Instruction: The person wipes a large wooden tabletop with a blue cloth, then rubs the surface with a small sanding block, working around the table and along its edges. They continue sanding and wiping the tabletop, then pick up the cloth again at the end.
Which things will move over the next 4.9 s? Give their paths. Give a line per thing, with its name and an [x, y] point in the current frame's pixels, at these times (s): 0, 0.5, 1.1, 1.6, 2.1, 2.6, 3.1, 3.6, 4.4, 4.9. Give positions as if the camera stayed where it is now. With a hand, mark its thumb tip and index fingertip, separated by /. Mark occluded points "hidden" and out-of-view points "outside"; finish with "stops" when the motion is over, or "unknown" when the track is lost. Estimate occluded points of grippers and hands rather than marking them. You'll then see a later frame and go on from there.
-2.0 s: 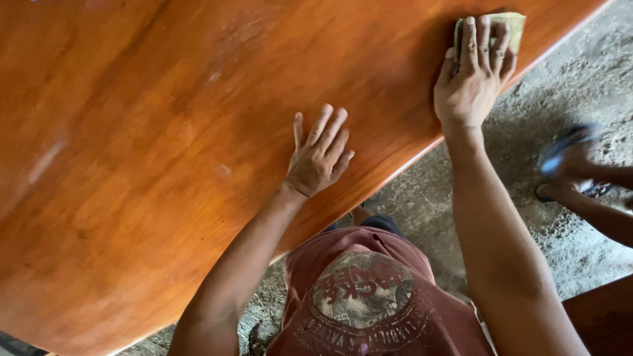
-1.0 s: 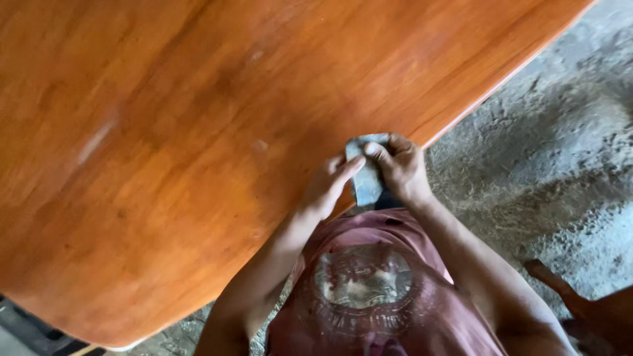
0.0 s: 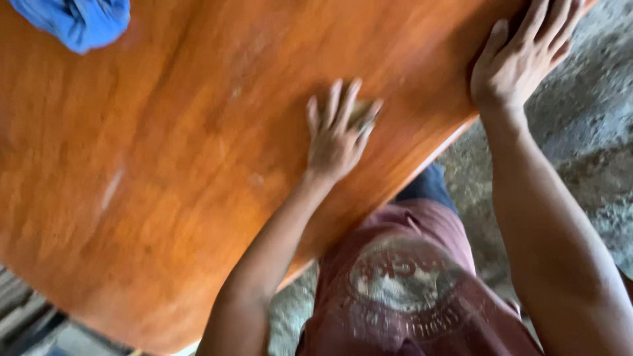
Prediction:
small folded sandpaper: [358, 114] [363, 109] [364, 109] [360, 112] [403, 69] [444, 16] [337, 118] [395, 77] [384, 85] [336, 130]
left hand: [377, 119]/[384, 95] [383, 114]/[391, 89] [385, 115]/[394, 90] [384, 114]/[394, 88] [401, 99]/[413, 74] [446, 43]/[459, 16] [348, 125]/[349, 116] [392, 106]/[401, 85] [392, 105]/[402, 78] [341, 142]/[344, 127]

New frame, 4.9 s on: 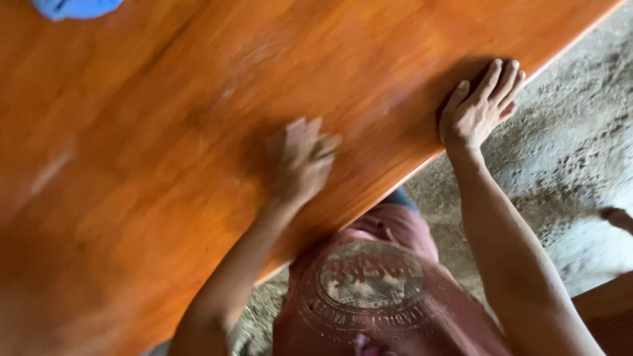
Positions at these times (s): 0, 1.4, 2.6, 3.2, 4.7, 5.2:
small folded sandpaper: [318, 146] [437, 55] [405, 74] [336, 108] [398, 95] [347, 113]
left hand: [321, 158]/[326, 145] [459, 56]/[440, 33] [371, 162]/[364, 173] [319, 188]/[316, 223] [351, 172]/[323, 191] [332, 273]/[342, 279]
right hand: [463, 85]/[500, 62] outside [417, 67]/[410, 69] [381, 109]/[355, 113] [421, 107]/[397, 111] [366, 128]/[347, 123]

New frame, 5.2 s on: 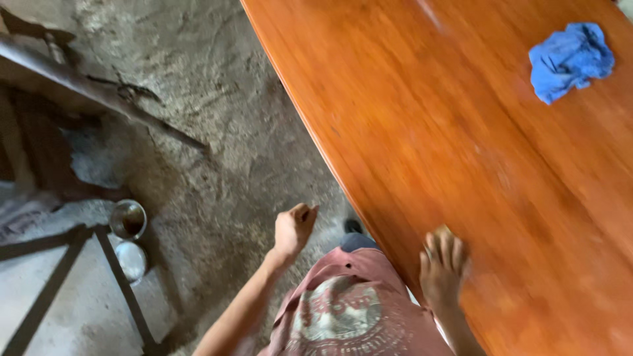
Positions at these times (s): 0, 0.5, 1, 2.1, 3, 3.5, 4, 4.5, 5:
small folded sandpaper: [442, 240] [350, 85] [430, 29] [446, 73] [327, 6] [295, 2] [299, 7] outside outside
left hand: [316, 209]/[305, 217] [213, 179]/[210, 171] [199, 84]/[200, 79] outside outside outside outside outside outside
right hand: [427, 253]/[433, 239] [359, 92]/[360, 82] [412, 27]/[428, 21] [441, 78]/[453, 78] [328, 17]/[337, 13] [291, 7]/[302, 4] [304, 9]/[310, 9] outside outside

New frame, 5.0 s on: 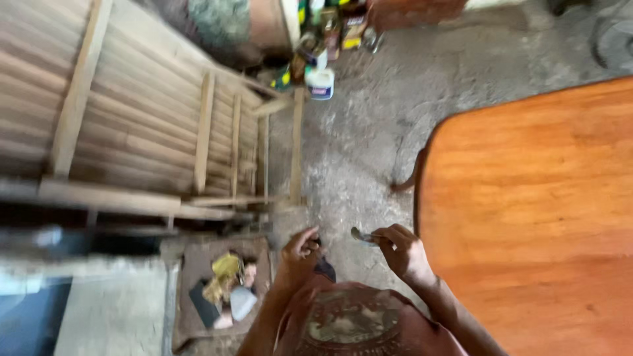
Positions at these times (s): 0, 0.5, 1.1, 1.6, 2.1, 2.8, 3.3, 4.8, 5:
small folded sandpaper: [364, 236] [336, 175] [204, 278] hidden hidden hidden hidden hidden hidden
left hand: [323, 245]/[317, 224] [333, 179]/[332, 175] [212, 282]/[211, 282] [268, 176]/[263, 170] [403, 123]/[418, 107] [398, 39]/[404, 34] [485, 7]/[491, 5] outside outside
right hand: [379, 239]/[376, 238] [358, 172]/[353, 166] [322, 161]/[325, 156] [410, 187]/[419, 199] [437, 178]/[441, 189] [453, 81]/[458, 81] [526, 45]/[529, 44] outside outside

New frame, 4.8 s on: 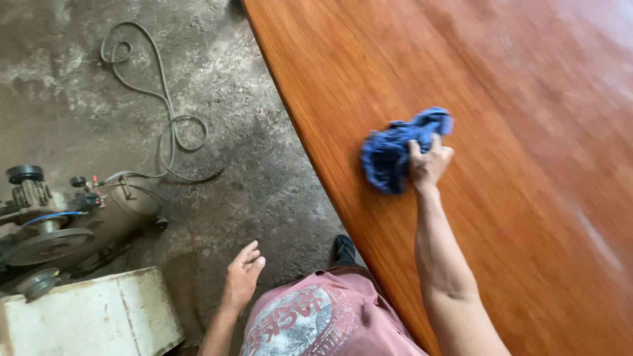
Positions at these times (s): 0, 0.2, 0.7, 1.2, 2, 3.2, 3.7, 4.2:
blue cloth: [401, 150] [314, 170] [350, 119] [293, 151] [600, 240] [467, 129] [448, 127] [273, 193]
left hand: [260, 256]/[253, 239] [253, 209]/[250, 196] [279, 148]/[322, 125] [275, 137]/[284, 121] [312, 225]/[313, 203] [362, 176]/[365, 132] [283, 203]/[272, 219] [218, 232]/[208, 217]
right hand: [410, 140]/[428, 138] [329, 178]/[331, 153] [366, 108]/[364, 90] [330, 172]/[324, 141] [590, 254]/[631, 257] [443, 128]/[476, 110] [429, 117]/[449, 110] [289, 182]/[295, 168]

